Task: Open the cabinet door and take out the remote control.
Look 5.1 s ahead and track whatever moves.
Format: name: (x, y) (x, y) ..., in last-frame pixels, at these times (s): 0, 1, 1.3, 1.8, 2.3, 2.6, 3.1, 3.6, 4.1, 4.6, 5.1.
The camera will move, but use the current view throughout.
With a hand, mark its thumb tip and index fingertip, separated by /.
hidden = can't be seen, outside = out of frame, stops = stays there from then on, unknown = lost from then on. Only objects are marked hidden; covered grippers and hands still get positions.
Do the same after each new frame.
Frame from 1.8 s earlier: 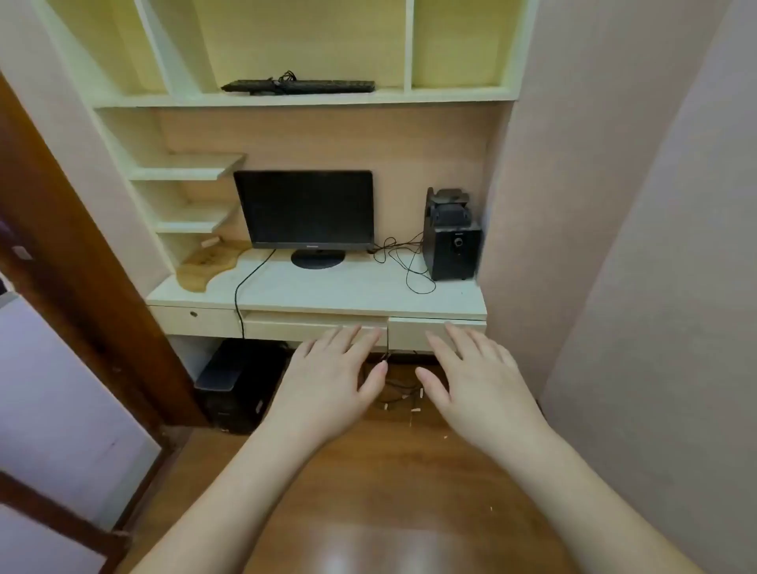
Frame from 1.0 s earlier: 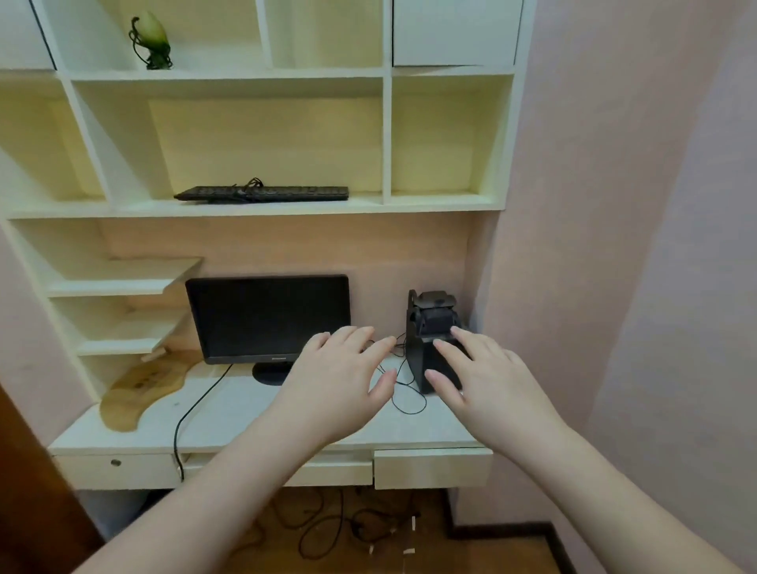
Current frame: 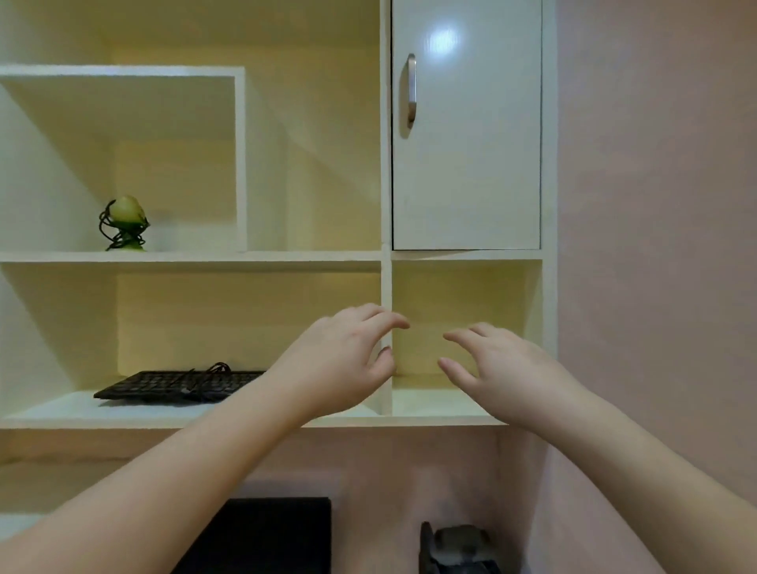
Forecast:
white cabinet door with metal handle: (466, 118) (466, 118) (470, 123) (475, 114) (479, 105) (491, 82) (533, 51) (577, 34) (605, 70) (615, 89) (615, 89)
left hand: (393, 343)/(413, 318) (373, 209)/(374, 187) (377, 206)/(376, 182) (433, 207)/(411, 196) (434, 204)/(423, 217) (457, 202)/(451, 196) (551, 198)/(520, 137) (556, 217)/(563, 191) (522, 247)/(530, 223) (463, 263)/(464, 239) (444, 264)/(437, 239)
right hand: (437, 352)/(438, 326) (415, 141)/(419, 111) (414, 109)/(411, 100) (411, 95)/(409, 108) (405, 162)/(446, 98) (421, 148)/(463, 86) (499, 123)/(529, 62) (600, 116)/(571, 97) (612, 170)/(616, 125) (524, 204)/(508, 185) (470, 243)/(456, 227)

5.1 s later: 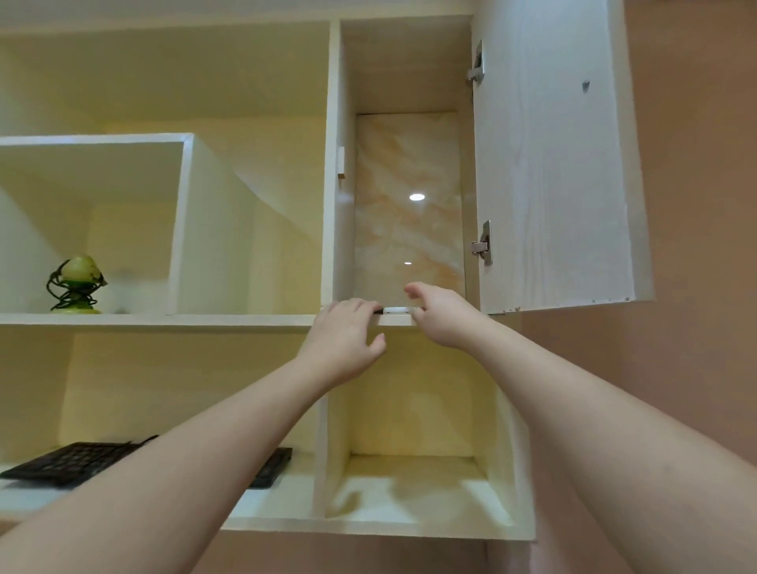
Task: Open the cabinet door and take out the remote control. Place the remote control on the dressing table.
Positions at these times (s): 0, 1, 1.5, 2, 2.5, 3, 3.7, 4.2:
white and orange remote control: (397, 310) (401, 308) (415, 310) (386, 299) (379, 299) (369, 323) (344, 480) outside
left hand: (385, 330)/(382, 301) (408, 310)/(389, 294) (397, 301)/(385, 303) (372, 289)/(366, 279) (356, 299)/(350, 274) (336, 350)/(339, 310) (295, 537)/(311, 449) outside
right hand: (417, 306)/(406, 287) (434, 291)/(408, 274) (452, 299)/(428, 289) (425, 305)/(407, 290) (435, 300)/(409, 291) (410, 319)/(407, 309) (395, 493)/(388, 471) outside

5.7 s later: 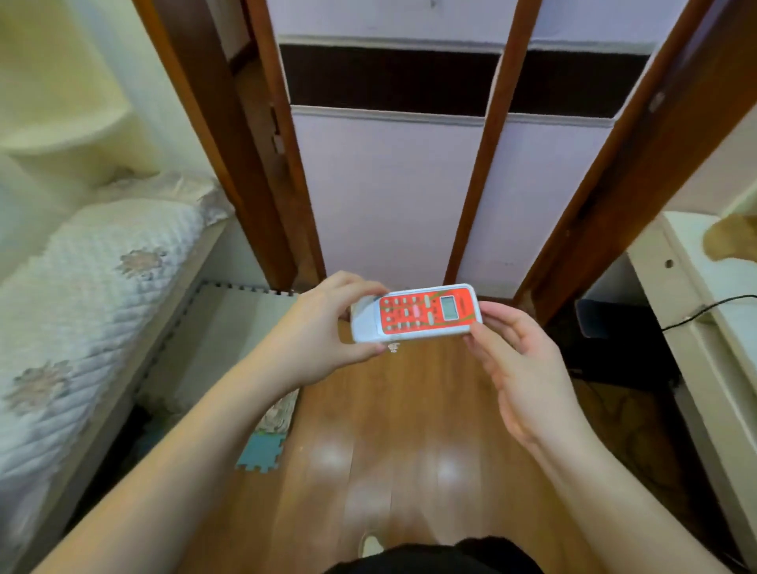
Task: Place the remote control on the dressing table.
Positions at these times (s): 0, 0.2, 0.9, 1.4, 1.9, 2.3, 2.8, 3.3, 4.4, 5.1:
white and orange remote control: (415, 312) (354, 314) (234, 330) (27, 467) outside outside outside outside outside outside
left hand: (392, 344)/(392, 287) (334, 347)/(330, 291) (232, 362)/(198, 329) (28, 516)/outside outside outside outside outside outside outside
right hand: (470, 321)/(473, 303) (404, 309)/(404, 296) (273, 300)/(266, 293) (62, 410)/(59, 406) outside outside outside outside outside outside

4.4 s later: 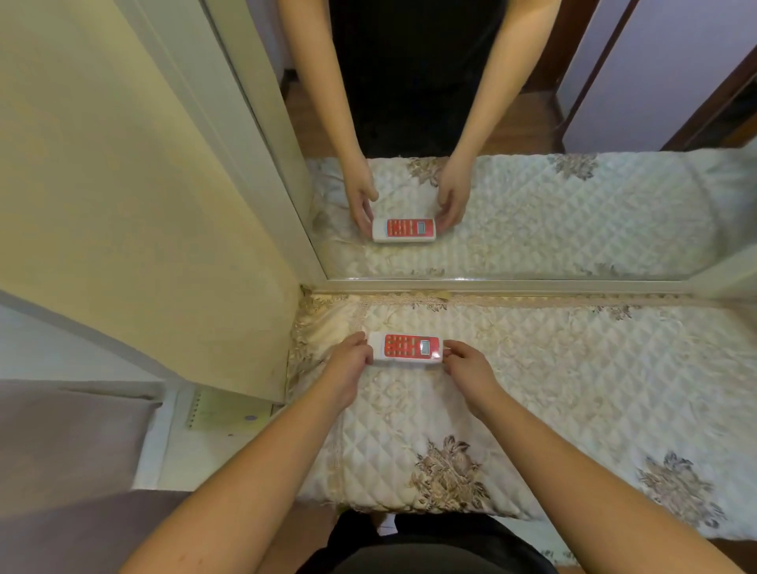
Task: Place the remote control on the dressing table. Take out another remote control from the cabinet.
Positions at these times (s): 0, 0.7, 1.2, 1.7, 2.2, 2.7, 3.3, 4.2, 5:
left hand: (373, 366)/(369, 346) (375, 383)/(362, 351) (355, 399)/(358, 374) (297, 466)/(277, 439) outside outside outside unknown
right hand: (446, 357)/(433, 345) (446, 363)/(448, 346) (452, 367)/(444, 354) (366, 408)/(363, 388) outside/(252, 523) outside outside unknown

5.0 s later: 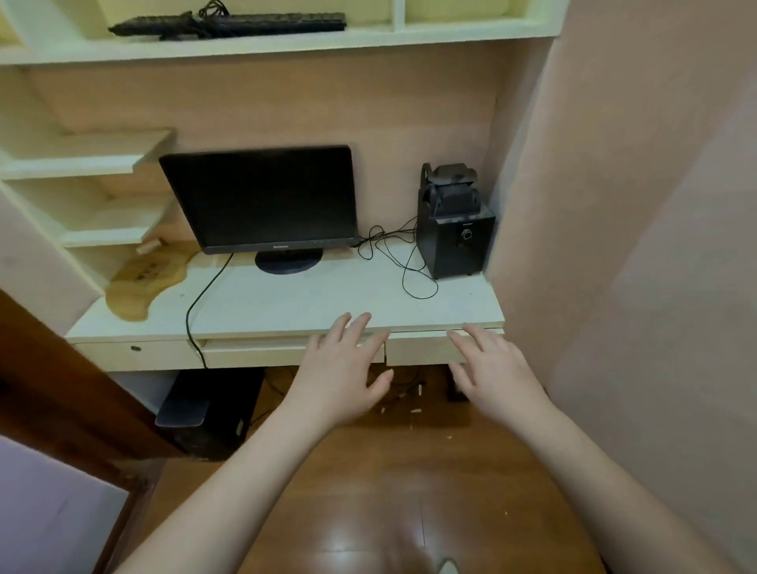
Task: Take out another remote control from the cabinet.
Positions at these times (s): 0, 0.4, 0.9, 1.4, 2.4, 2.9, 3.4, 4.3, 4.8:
left hand: (391, 368)/(387, 325) (428, 252)/(422, 221) (415, 164)/(415, 135) (414, 9)/outside outside outside outside outside outside
right hand: (453, 362)/(451, 330) (465, 263)/(462, 237) (438, 171)/(441, 150) (441, 29)/(446, 13) outside outside outside outside outside

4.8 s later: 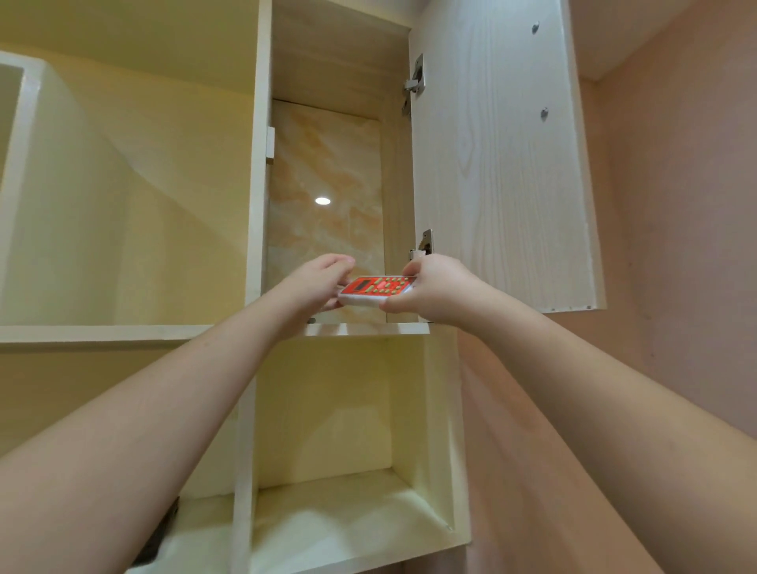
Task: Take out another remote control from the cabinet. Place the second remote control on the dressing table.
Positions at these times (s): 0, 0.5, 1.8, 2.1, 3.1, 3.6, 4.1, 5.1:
white and orange remote control: (378, 290) (390, 352) hidden hidden hidden hidden hidden hidden
left hand: (356, 264)/(362, 265) (370, 384)/(367, 327) unknown
right hand: (378, 301)/(401, 287) (394, 366)/(413, 333) unknown

